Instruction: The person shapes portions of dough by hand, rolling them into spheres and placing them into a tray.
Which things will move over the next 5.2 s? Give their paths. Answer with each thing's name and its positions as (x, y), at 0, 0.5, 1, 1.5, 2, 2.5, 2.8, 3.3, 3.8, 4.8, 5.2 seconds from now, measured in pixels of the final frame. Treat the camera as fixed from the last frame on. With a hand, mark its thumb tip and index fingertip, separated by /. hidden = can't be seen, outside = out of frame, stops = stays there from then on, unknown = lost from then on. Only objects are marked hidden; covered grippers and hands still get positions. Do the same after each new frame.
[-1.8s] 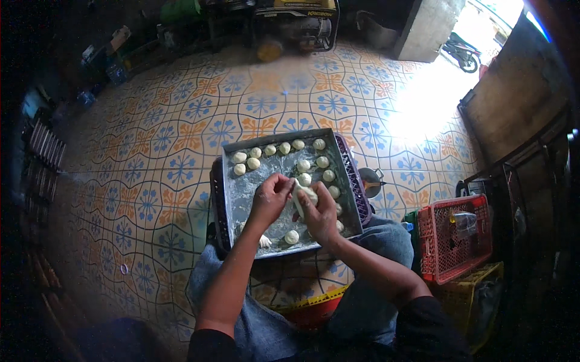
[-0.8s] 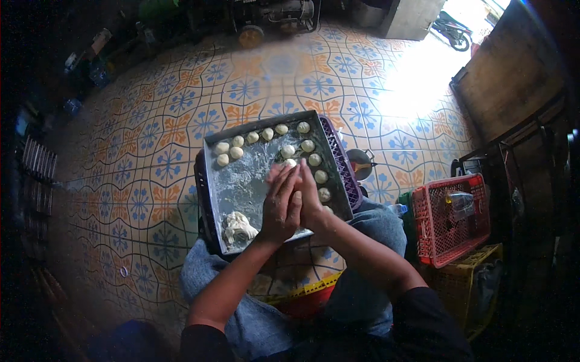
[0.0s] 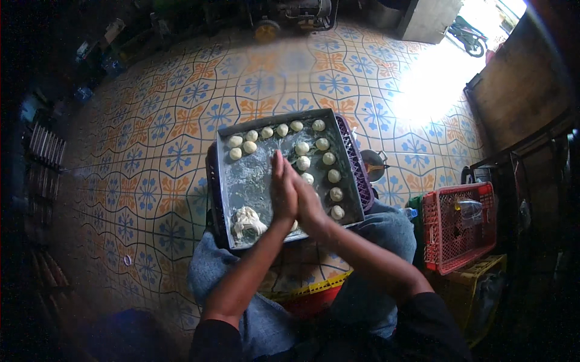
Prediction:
round dough ball: hidden hidden (289, 180) hidden hidden hidden (258, 182) hidden hidden hidden hidden
left hand: (304, 173)/(290, 154) (277, 174)/(304, 165) (245, 174)/(274, 181) (158, 180)/(179, 164) (160, 181)/(179, 167) (163, 183)/(181, 167) (175, 178)/(191, 166) (259, 177)/(273, 158) (257, 172)/(276, 160) (268, 170)/(286, 159) (261, 171)/(294, 163)
right hand: (298, 170)/(289, 159) (277, 189)/(277, 172) (278, 182)/(281, 175) (265, 184)/(261, 176) (258, 189)/(253, 178) (246, 192)/(241, 186) (253, 186)/(251, 180) (252, 190)/(244, 168) (260, 198)/(253, 188) (266, 189)/(258, 173) (276, 207)/(266, 185)

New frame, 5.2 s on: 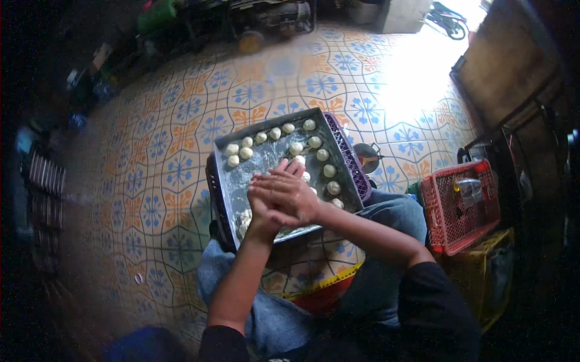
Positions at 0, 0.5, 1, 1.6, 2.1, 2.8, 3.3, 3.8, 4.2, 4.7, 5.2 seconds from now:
round dough ball: hidden hidden hidden hidden (293, 194) hidden hidden hidden (278, 182) (278, 178) (280, 196)
left hand: (259, 172)/(289, 160) (257, 172)/(296, 167) (244, 176)/(290, 158) (238, 180)/(288, 158) (282, 180)/(294, 178) (315, 194)/(325, 172) (302, 181)/(299, 150) (265, 174)/(287, 158) (267, 174)/(287, 160) (252, 173)/(275, 153) (254, 174)/(288, 162)
right hand: (276, 202)/(264, 182) (275, 178)/(269, 162) (274, 214)/(261, 190) (271, 207)/(261, 185) (285, 164)/(278, 162) (301, 170)/(270, 167) (292, 169)/(273, 168) (266, 197)/(256, 184) (271, 192)/(263, 181) (270, 196)/(261, 178) (271, 197)/(259, 179)

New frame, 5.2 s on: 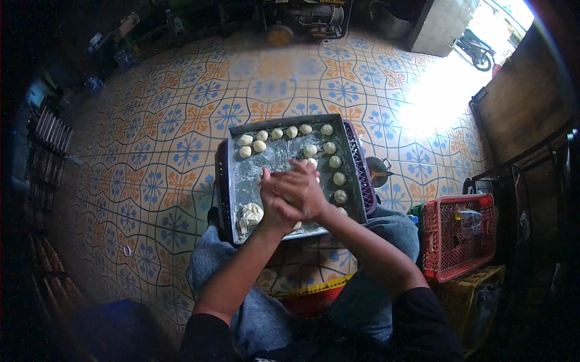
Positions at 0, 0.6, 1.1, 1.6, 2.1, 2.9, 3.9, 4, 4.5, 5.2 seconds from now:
round dough ball: (288, 195) (293, 191) (298, 188) hidden hidden hidden (308, 177) (310, 175) (286, 188) (284, 183)
left hand: (265, 168)/(301, 162) (263, 164)/(281, 158) (285, 168)/(305, 161) (263, 162)/(290, 152) (260, 170)/(297, 163) (269, 173)/(303, 165) (270, 156)/(282, 162) (270, 160)/(285, 163) (263, 164)/(286, 170) (267, 166)/(286, 167)
right hand: (279, 194)/(270, 175) (273, 184)/(267, 159) (317, 156)/(283, 160) (298, 162)/(288, 163) (280, 187)/(274, 169) (277, 202)/(270, 178) (310, 162)/(301, 170) (310, 161)/(302, 168) (312, 154)/(298, 154) (328, 144)/(315, 136)

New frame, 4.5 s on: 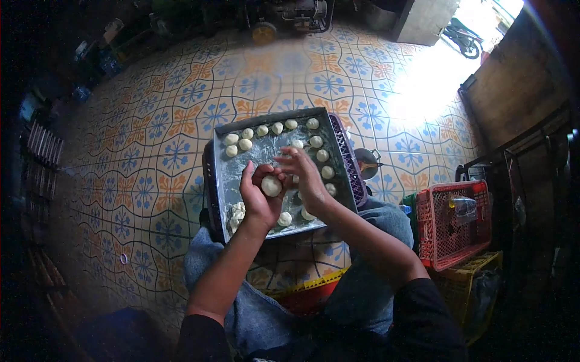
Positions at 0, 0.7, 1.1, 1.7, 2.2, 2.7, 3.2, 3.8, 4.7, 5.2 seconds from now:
round dough ball: (271, 186) (269, 181) (288, 184) (281, 203) stops
small dough scrap: hidden hidden hidden hidden hidden hidden (249, 217) (250, 214) (219, 197) (217, 184)
left hand: (247, 163)/(270, 168) (252, 165)/(270, 164) (237, 152)/(251, 149) (198, 165)/(213, 162) (186, 172)/(200, 167) (232, 190)/(233, 178) (255, 214)/(252, 206) (226, 198)/(246, 187) (208, 181)/(218, 188) (208, 171)/(220, 171)
right hand: (295, 150)/(281, 150) (310, 139)/(297, 131) (283, 171)/(276, 177) (295, 180)/(295, 172) (257, 219)/(255, 205) (253, 214)/(253, 207) (249, 218)/(254, 220) (254, 219)/(248, 198) (250, 151)/(254, 141) (246, 148)/(251, 144)

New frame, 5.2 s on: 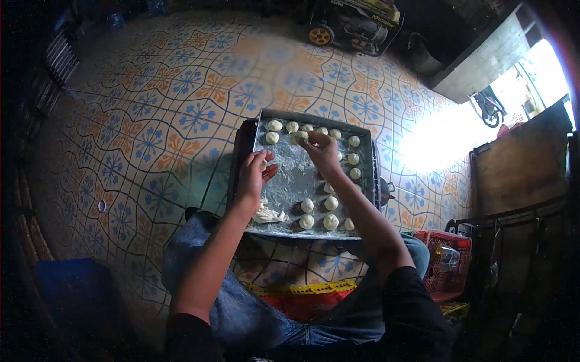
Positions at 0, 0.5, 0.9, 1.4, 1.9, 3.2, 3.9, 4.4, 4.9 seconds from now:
round dough ball: (299, 138) (322, 199) (340, 197) (326, 153) (323, 172) hidden hidden (344, 192) (326, 202)
small dough scrap: (264, 166) hidden hidden hidden hidden (269, 180) stops
left hand: (263, 150)/(272, 154) (328, 201)/(326, 193) (348, 198)/(340, 202) (327, 154)/(323, 147) (323, 182)/(316, 167) (345, 184)/(354, 166) (321, 172)/(347, 173) (318, 177)/(353, 183) (302, 179)/(337, 185)
right hand: (304, 141)/(307, 139) (328, 205)/(327, 190) (340, 202)/(342, 193) (376, 152)/(377, 151) (333, 175)/(332, 174) (342, 179)/(321, 166) (314, 200)/(311, 171) (329, 184)/(325, 163) (321, 189)/(317, 173)

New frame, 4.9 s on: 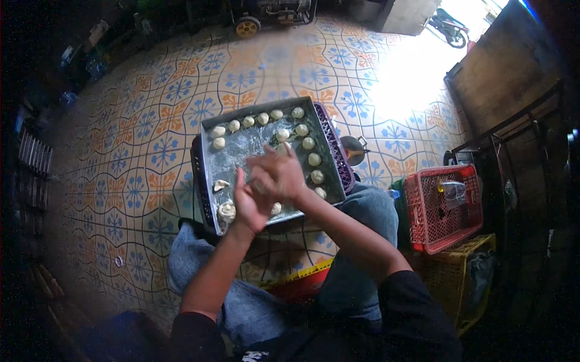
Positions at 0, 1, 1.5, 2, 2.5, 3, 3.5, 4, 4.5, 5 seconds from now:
round dough ball: (260, 185) hidden hidden hidden (276, 141) (265, 177) stops
large ragged dough lump: (227, 211) (227, 211) (227, 211) (227, 211) (227, 211) (227, 211) (227, 211) (227, 211) (255, 208) (228, 176)
small dough scrap: (220, 185) (220, 185) (220, 185) (220, 185) (220, 185) (220, 185) (220, 161) (225, 172) (231, 183) (237, 193)
left hand: (235, 172)/(267, 165) (272, 161)/(304, 157) (253, 167)/(284, 159) (240, 147)/(250, 140) (169, 155)/(185, 152) (175, 152)/(192, 153) (193, 149)/(203, 147) (231, 181)/(230, 175) (249, 207)/(248, 204) (236, 193)/(233, 176)
right hand: (253, 175)/(252, 160) (289, 171)/(295, 165) (278, 171)/(271, 160) (282, 175)/(274, 182) (276, 144)/(273, 128) (248, 187)/(239, 171) (218, 166)/(219, 160) (252, 218)/(242, 207) (255, 207)/(260, 208) (279, 167)/(255, 160)

